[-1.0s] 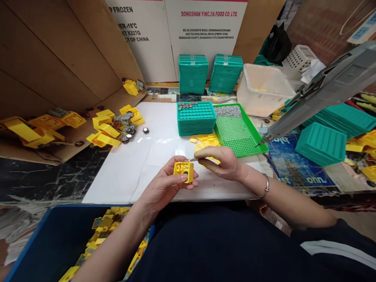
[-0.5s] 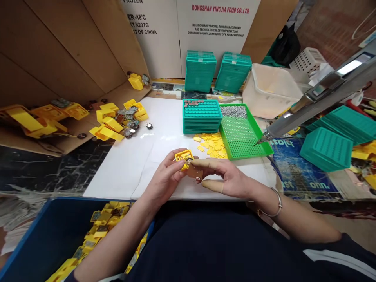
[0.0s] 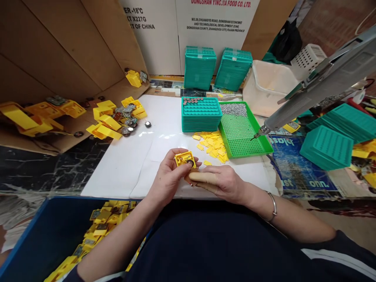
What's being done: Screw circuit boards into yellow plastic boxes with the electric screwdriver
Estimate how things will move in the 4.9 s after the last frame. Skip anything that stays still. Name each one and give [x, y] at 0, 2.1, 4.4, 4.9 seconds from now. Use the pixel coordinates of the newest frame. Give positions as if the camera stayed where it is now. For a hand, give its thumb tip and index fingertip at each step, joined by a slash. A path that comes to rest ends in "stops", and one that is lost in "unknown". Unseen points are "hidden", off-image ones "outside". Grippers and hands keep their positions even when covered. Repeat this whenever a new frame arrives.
grey electric screwdriver: [320, 88] [352, 72] [315, 111] [286, 96]
yellow plastic box: [185, 161] [203, 163] [213, 164] [214, 165]
small circuit board: [190, 179] [203, 163] [213, 164] [214, 165]
left hand: [194, 164]/[187, 153] [205, 163]/[206, 155] [214, 164]/[216, 155] [218, 165]/[218, 156]
right hand: [198, 185]/[189, 180] [254, 132]/[250, 120] [244, 143]/[232, 127] [235, 130]/[227, 131]

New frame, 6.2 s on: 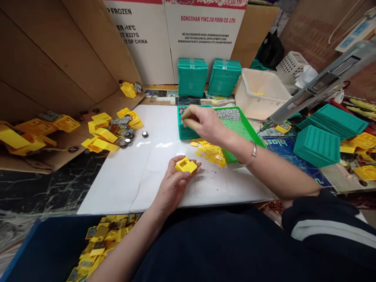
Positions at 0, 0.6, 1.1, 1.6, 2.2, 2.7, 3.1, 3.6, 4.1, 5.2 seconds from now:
yellow plastic box: [186, 165] [189, 168] [191, 171] [186, 167] [191, 174] [188, 174] [187, 174] [183, 173] [193, 175] [205, 175]
flat yellow plastic cover: hidden hidden hidden hidden hidden hidden [198, 153] [198, 157] [201, 171] [207, 172]
left hand: [191, 173]/[186, 158] [199, 176]/[192, 159] [190, 166]/[191, 162] [190, 169]/[184, 157] [191, 173]/[192, 165] [188, 169]/[188, 166] [187, 169]/[187, 166] [185, 167]/[185, 164] [196, 170]/[199, 166] [212, 169]/[210, 168]
right hand: [185, 121]/[182, 124] [192, 170]/[194, 166] [200, 105]/[197, 106] [185, 155]/[187, 157] [186, 168]/[195, 164] [194, 145]/[192, 148] [197, 146]/[196, 147] [197, 158]/[198, 158] [205, 173]/[202, 175] [323, 133]/[363, 101]

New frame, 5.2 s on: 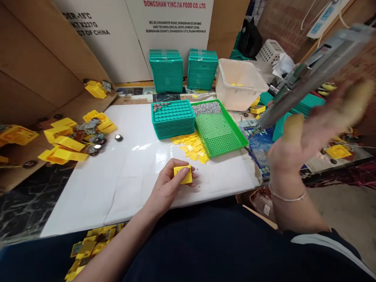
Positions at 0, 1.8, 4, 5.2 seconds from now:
grey electric screwdriver: [311, 77] [257, 97] [259, 80] [259, 80]
yellow plastic box: [183, 175] [191, 169] hidden hidden
yellow plastic box: hidden hidden [73, 122] [135, 178]
flat yellow plastic cover: [185, 172] [193, 166] hidden hidden
left hand: [189, 168]/[188, 167] [194, 166]/[194, 160] [88, 125]/[77, 113] [138, 182]/[139, 171]
right hand: [287, 120]/[319, 84] [204, 140]/[196, 131] [148, 162]/[137, 145] [170, 171]/[172, 175]

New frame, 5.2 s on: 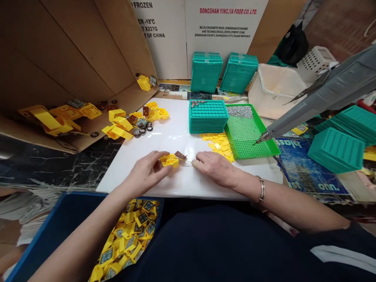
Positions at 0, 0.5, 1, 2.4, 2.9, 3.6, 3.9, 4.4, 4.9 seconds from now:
yellow plastic box: [170, 161] [178, 174] [204, 174] [205, 167] [203, 166] [203, 168] [201, 168] [204, 165] [204, 169]
small circuit board: [180, 156] [189, 169] [207, 161] hidden hidden [213, 158] [216, 154] [217, 153] [220, 160]
small round black speaker: hidden [201, 171] [213, 162] hidden hidden hidden hidden [207, 168] [207, 170]
left hand: [173, 165]/[172, 156] [178, 174]/[181, 170] [208, 180]/[205, 169] [213, 169]/[210, 160] [213, 167]/[208, 159] [211, 168]/[205, 161] [211, 167]/[204, 162] [208, 166]/[206, 157] [212, 173]/[207, 163]
right hand: [198, 162]/[198, 167] [203, 171]/[202, 174] [212, 162]/[209, 163] [210, 168]/[208, 170] [210, 166]/[206, 168] [216, 162]/[209, 153] [215, 158]/[210, 148] [217, 156]/[213, 146] [222, 164]/[217, 154]

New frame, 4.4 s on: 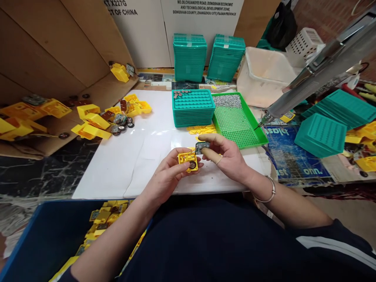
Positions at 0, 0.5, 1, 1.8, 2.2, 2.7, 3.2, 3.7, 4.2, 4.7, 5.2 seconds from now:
yellow plastic box: [188, 161] [187, 166] [184, 167] [185, 155] [184, 155] [184, 155] [187, 156] [180, 156] [181, 153] [183, 156] [187, 160]
small circuit board: [202, 147] [204, 156] [198, 159] [182, 142] [186, 140] [192, 149] [194, 152] [195, 155] [188, 158] [188, 165] [188, 161]
small round black speaker: [192, 164] [191, 167] [190, 163] [189, 158] [199, 156] [198, 158] [192, 158] [185, 159] [186, 158] [186, 158] hidden
left hand: [192, 162]/[191, 152] [196, 169]/[192, 159] [197, 167]/[192, 161] [188, 154]/[185, 148] [184, 155]/[183, 148] [185, 156]/[183, 148] [193, 163]/[189, 151] [188, 155]/[181, 148] [187, 156]/[182, 147] [188, 157]/[185, 149] [184, 161]/[193, 149]
right hand: [202, 150]/[198, 140] [206, 159]/[200, 149] [199, 162]/[192, 152] [190, 160]/[189, 156] [195, 155]/[196, 156] [198, 159]/[196, 157] [191, 160]/[194, 160] [199, 162]/[192, 138] [196, 167]/[190, 160] [198, 169]/[186, 165] [192, 159]/[189, 158]

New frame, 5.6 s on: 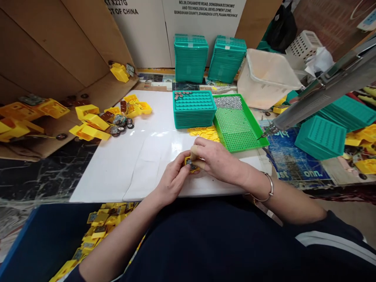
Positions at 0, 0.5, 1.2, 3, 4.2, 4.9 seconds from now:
grey electric screwdriver: [326, 88] [338, 60] [278, 75] [276, 87] [348, 50] [348, 50]
yellow plastic box: [192, 164] [198, 162] [211, 162] [211, 161] [177, 162] [186, 159]
small circuit board: [192, 164] [198, 162] [211, 162] [211, 161] hidden hidden
left hand: [194, 165]/[198, 156] [198, 161]/[201, 152] [210, 160]/[213, 152] [211, 160]/[214, 153] [179, 160]/[182, 151] [188, 160]/[187, 148]
right hand: [191, 160]/[192, 162] [256, 117]/[256, 100] [242, 96]/[242, 99] [218, 133]/[216, 137] [180, 91]/[177, 96] [187, 155]/[187, 155]

